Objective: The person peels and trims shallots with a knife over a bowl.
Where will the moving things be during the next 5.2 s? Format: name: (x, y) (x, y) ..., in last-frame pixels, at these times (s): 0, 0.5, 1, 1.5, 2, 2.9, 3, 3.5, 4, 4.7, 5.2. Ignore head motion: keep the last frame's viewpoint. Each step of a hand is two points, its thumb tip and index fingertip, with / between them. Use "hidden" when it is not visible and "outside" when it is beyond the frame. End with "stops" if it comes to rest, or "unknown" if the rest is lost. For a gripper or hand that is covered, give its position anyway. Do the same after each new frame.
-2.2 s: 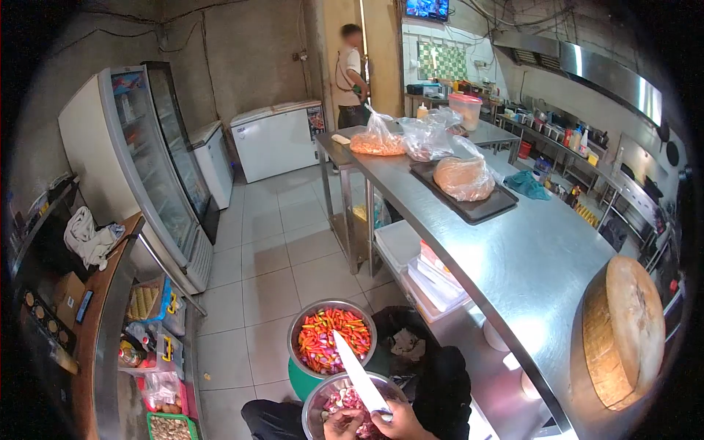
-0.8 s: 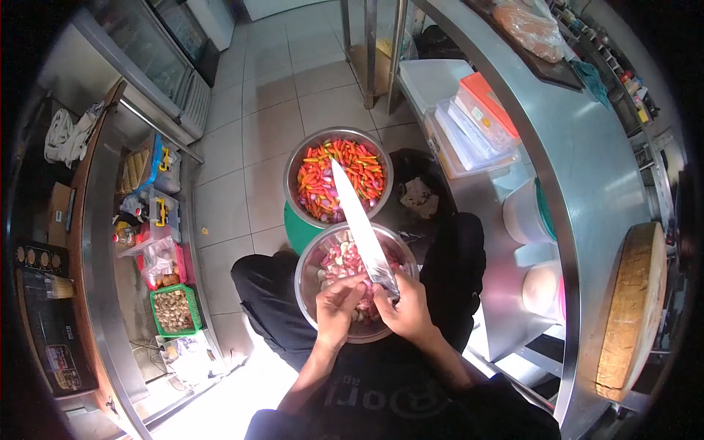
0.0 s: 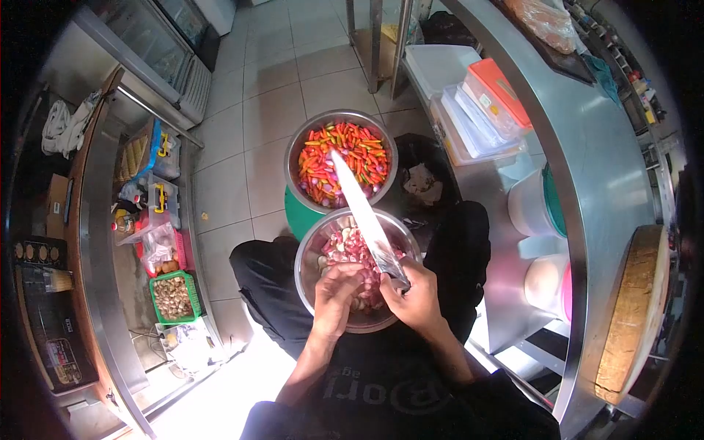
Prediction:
large chef's knife: (368, 223) (343, 234) (349, 231) (351, 228) (341, 236) (361, 227) (363, 224) (355, 227) (343, 234) (347, 241) (360, 231)
right hand: (383, 276)/(390, 265) (375, 283)/(380, 266) (379, 281)/(386, 271) (380, 280)/(388, 267) (377, 284)/(383, 275) (377, 282)/(383, 269) (375, 281)/(381, 266) (374, 279)/(377, 263) (373, 282)/(380, 274) (375, 285)/(373, 269) (381, 282)/(382, 270)

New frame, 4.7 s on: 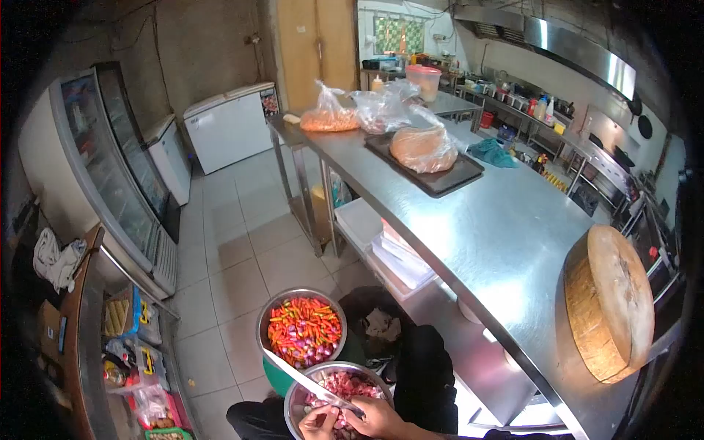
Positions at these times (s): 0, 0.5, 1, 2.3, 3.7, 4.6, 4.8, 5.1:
large chef's knife: (316, 387) (322, 379) (316, 376) (317, 377) (350, 365) (339, 372) (327, 376) (324, 377)
left hand: (338, 412)/(337, 408) (340, 411)/(339, 407) (338, 411)/(336, 407) (331, 410)/(330, 403) (292, 363)/(292, 360) (338, 416)/(334, 409) (336, 412)/(336, 403) (338, 410)/(336, 402)
right hand: (346, 413)/(342, 402) (349, 409)/(348, 401) (348, 409)/(348, 403) (348, 409)/(351, 401) (365, 400)/(367, 395) (356, 406)/(360, 400) (350, 409)/(351, 403) (354, 406)/(352, 398)

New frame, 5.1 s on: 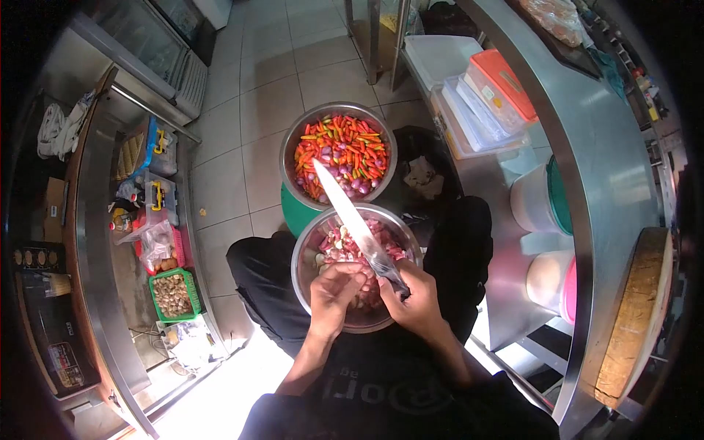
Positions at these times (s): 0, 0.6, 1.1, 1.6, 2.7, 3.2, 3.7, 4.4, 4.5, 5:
large chef's knife: (357, 229) (354, 230) (365, 224) (387, 217) (395, 214) (348, 232) (348, 231) (368, 219) (374, 217) (363, 226)
right hand: (384, 281)/(385, 269) (375, 288)/(385, 266) (378, 284)/(385, 268) (391, 268)/(399, 264) (383, 275)/(392, 269) (379, 283)/(385, 271) (381, 281)/(389, 268) stops

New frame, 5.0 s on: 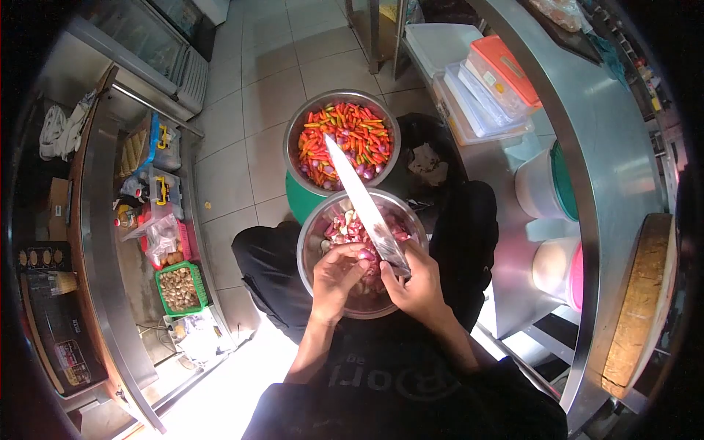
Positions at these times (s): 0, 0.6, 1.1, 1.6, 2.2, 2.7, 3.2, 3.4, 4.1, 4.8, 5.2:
large chef's knife: (367, 208) (375, 203) (393, 198) (409, 194) (428, 192) (387, 200) (360, 214) (352, 218) (357, 217) (362, 210) (369, 207)
right hand: (386, 263)/(391, 247) (386, 264)/(389, 249) (387, 266)/(388, 253) (388, 261)/(390, 253) (400, 250)/(402, 244) (390, 260)/(396, 247) (388, 269)/(390, 252) (385, 271)/(392, 262) (383, 272)/(386, 257) (384, 268)/(387, 254) (388, 268)/(390, 249)

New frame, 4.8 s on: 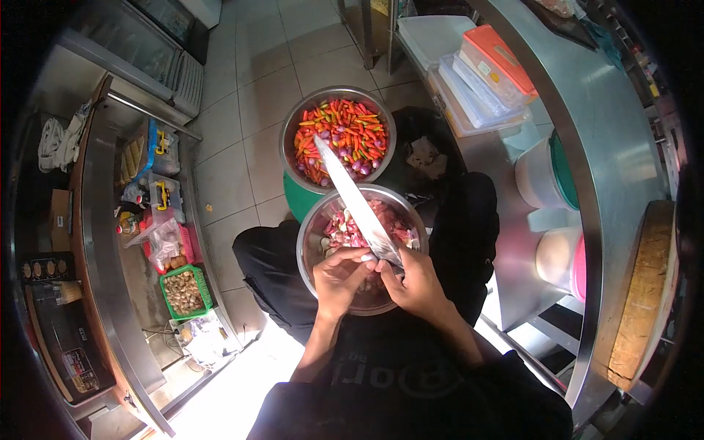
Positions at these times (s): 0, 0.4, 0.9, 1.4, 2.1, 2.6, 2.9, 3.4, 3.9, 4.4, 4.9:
large chef's knife: (359, 207) (365, 203) (370, 201) (382, 194) (418, 183) (361, 209) (349, 216) (355, 211) (361, 206) (402, 192) (389, 198)
small purple shallot: (368, 258) (368, 257) (371, 259) (372, 257) (372, 265) (372, 260) (368, 260) (370, 260) (369, 259) (351, 226) hidden
left hand: (372, 265)/(368, 250) (371, 264)/(368, 248) (372, 267)/(370, 249) (370, 264)/(367, 242) (364, 265)/(373, 251) (363, 263)/(369, 249) (363, 262)/(365, 250) (366, 260)/(369, 251) (370, 265)/(369, 244) (355, 234)/(341, 201) (339, 249)/(336, 237)
right hand: (382, 265)/(386, 250) (386, 264)/(388, 245) (386, 265)/(388, 248) (389, 261)/(390, 243) (401, 249)/(402, 242) (387, 262)/(395, 247) (385, 266)/(388, 249) (386, 264)/(390, 249) (387, 260)/(387, 238) (400, 248)/(403, 240) (389, 256)/(394, 248)

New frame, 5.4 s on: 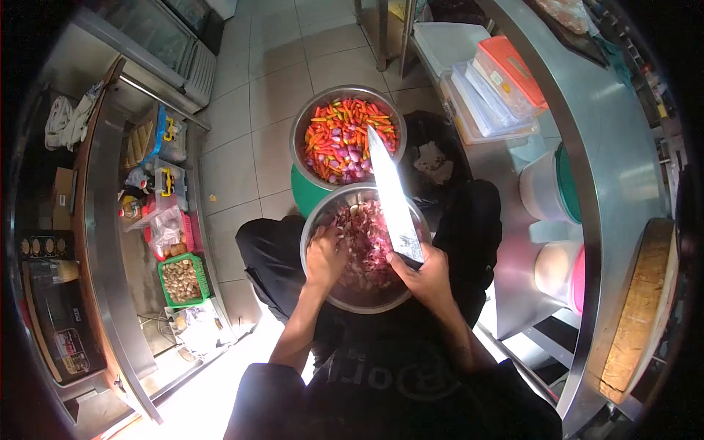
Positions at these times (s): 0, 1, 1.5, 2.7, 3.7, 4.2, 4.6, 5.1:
large chef's knife: (395, 202) (378, 204) (374, 210) (374, 210) (369, 210) (392, 201) (390, 194) (383, 199)
small purple shallot: hidden (370, 255) (369, 257) (375, 254) (384, 259) (375, 251) (376, 252) (366, 250)
left hand: (344, 244)/(340, 232) (370, 253)/(366, 242) (369, 257)/(372, 245) (375, 255)/(374, 246) (381, 252)/(376, 244) (375, 246)/(376, 236) (378, 253)/(379, 242) (366, 251)/(362, 238)
right hand: (392, 258)/(398, 250) (378, 262)/(382, 247) (385, 267)/(384, 250) (389, 265)/(391, 251) (393, 260)/(400, 232) (391, 256)/(403, 227) (392, 256)/(394, 243) (392, 252)/(399, 239)

